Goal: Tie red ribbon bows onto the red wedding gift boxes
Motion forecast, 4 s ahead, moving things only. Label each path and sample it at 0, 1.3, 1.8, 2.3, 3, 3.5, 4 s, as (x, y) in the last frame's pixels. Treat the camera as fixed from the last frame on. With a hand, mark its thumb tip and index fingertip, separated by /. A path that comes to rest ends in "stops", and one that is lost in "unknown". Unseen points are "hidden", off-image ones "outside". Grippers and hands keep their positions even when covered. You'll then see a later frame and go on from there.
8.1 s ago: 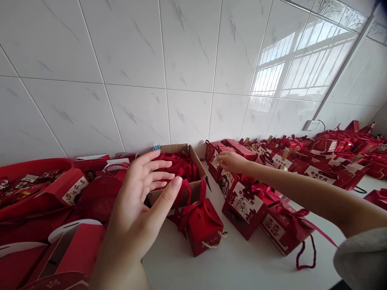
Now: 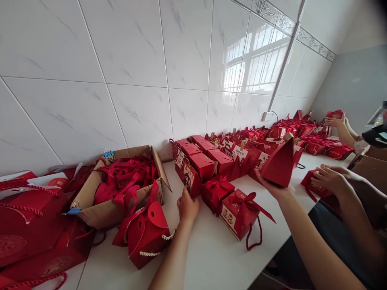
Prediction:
red tapered gift box: (279, 164) (242, 144) (236, 149) (237, 147) (243, 136) (252, 123) (238, 155)
right hand: (278, 176)/(271, 164) (244, 143)/(249, 134) (239, 146)/(240, 142) (238, 141)/(241, 136) (243, 139)/(246, 130) (250, 132)/(255, 121) (242, 143)/(244, 140)

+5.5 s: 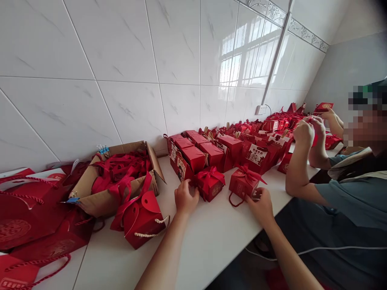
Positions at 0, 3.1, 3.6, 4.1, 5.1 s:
small red box with ribbon bow: (210, 183) (224, 179) stops
flat red gift box with cartoon couple: hidden outside outside outside (140, 205)
left hand: (195, 189)/(192, 182) outside unknown

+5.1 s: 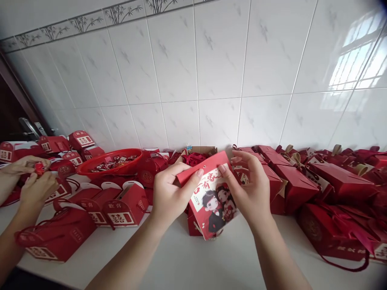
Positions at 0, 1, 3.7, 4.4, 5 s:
flat red gift box with cartoon couple: (210, 196) (237, 174) (270, 179) (260, 179) (231, 198)
short dark red ribbon strap: hidden hidden (212, 182) (200, 194) (205, 211)
left hand: (200, 171)/(196, 183) (195, 173)/(201, 172) (206, 182)/(218, 185) (201, 175)/(208, 168) (202, 212)/(199, 177)
right hand: (224, 168)/(229, 155) (257, 153)/(259, 156) (288, 155)/(292, 153) (280, 156)/(286, 154) (237, 188)/(230, 178)

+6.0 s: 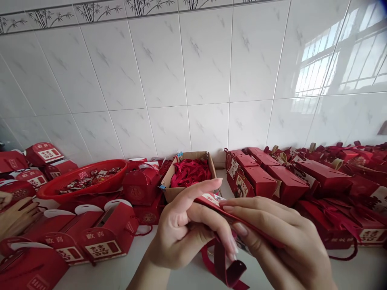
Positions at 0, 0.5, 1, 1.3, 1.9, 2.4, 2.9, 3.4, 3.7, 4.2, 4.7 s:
flat red gift box with cartoon couple: (239, 219) (243, 219) (244, 219) (242, 218) (236, 218) (237, 226) (236, 220) (239, 220) (237, 198) (238, 201) (229, 210)
short dark red ribbon strap: (229, 266) (233, 257) (234, 252) (234, 252) (228, 251) (240, 232) (232, 229) (236, 222) (240, 189) (224, 184) (213, 193)
left hand: (218, 231)/(217, 182) (220, 228)/(221, 184) (223, 223)/(229, 184) (224, 229)/(239, 197) (223, 230)/(241, 195) (220, 216)/(213, 202) (230, 223)/(223, 225) (226, 206)/(223, 203) (237, 197)/(215, 177) (214, 190)/(212, 195) (197, 196)/(191, 208)
right hand: (241, 227)/(225, 219) (247, 226)/(230, 219) (245, 222)/(229, 217) (244, 222)/(230, 215) (244, 226)/(226, 218) (251, 232)/(233, 205) (231, 250)/(238, 215) (234, 208)/(242, 205) (246, 180)/(257, 184) (250, 175)/(260, 179) (238, 181)/(248, 185)

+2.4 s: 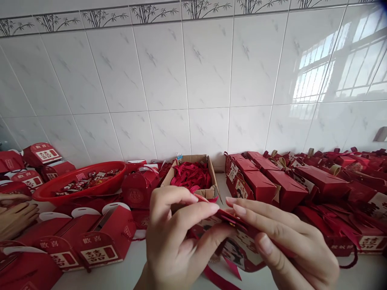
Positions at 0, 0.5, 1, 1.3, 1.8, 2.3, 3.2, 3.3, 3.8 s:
flat red gift box with cartoon couple: (239, 231) (238, 225) (240, 225) (238, 203) (239, 206) (230, 215) (211, 236) (213, 235) (227, 228)
short dark red ribbon strap: (242, 238) (234, 235) (238, 228) (241, 193) (225, 189) (214, 198) (194, 222) (193, 229) (208, 259)
left hand: (221, 221)/(216, 207) (231, 229)/(224, 230) (227, 211)/(224, 208) (238, 202)/(216, 181) (215, 194)/(213, 200) (198, 201)/(192, 213) (184, 196)/(177, 191) (191, 203)/(178, 187) (210, 241)/(232, 232)
right hand: (253, 238)/(235, 210) (233, 256)/(240, 221) (235, 213)/(244, 210) (247, 185)/(258, 189) (250, 180)/(261, 184) (239, 186)/(248, 190) (226, 252)/(225, 258) (231, 257)/(225, 269) (241, 259)/(229, 270)

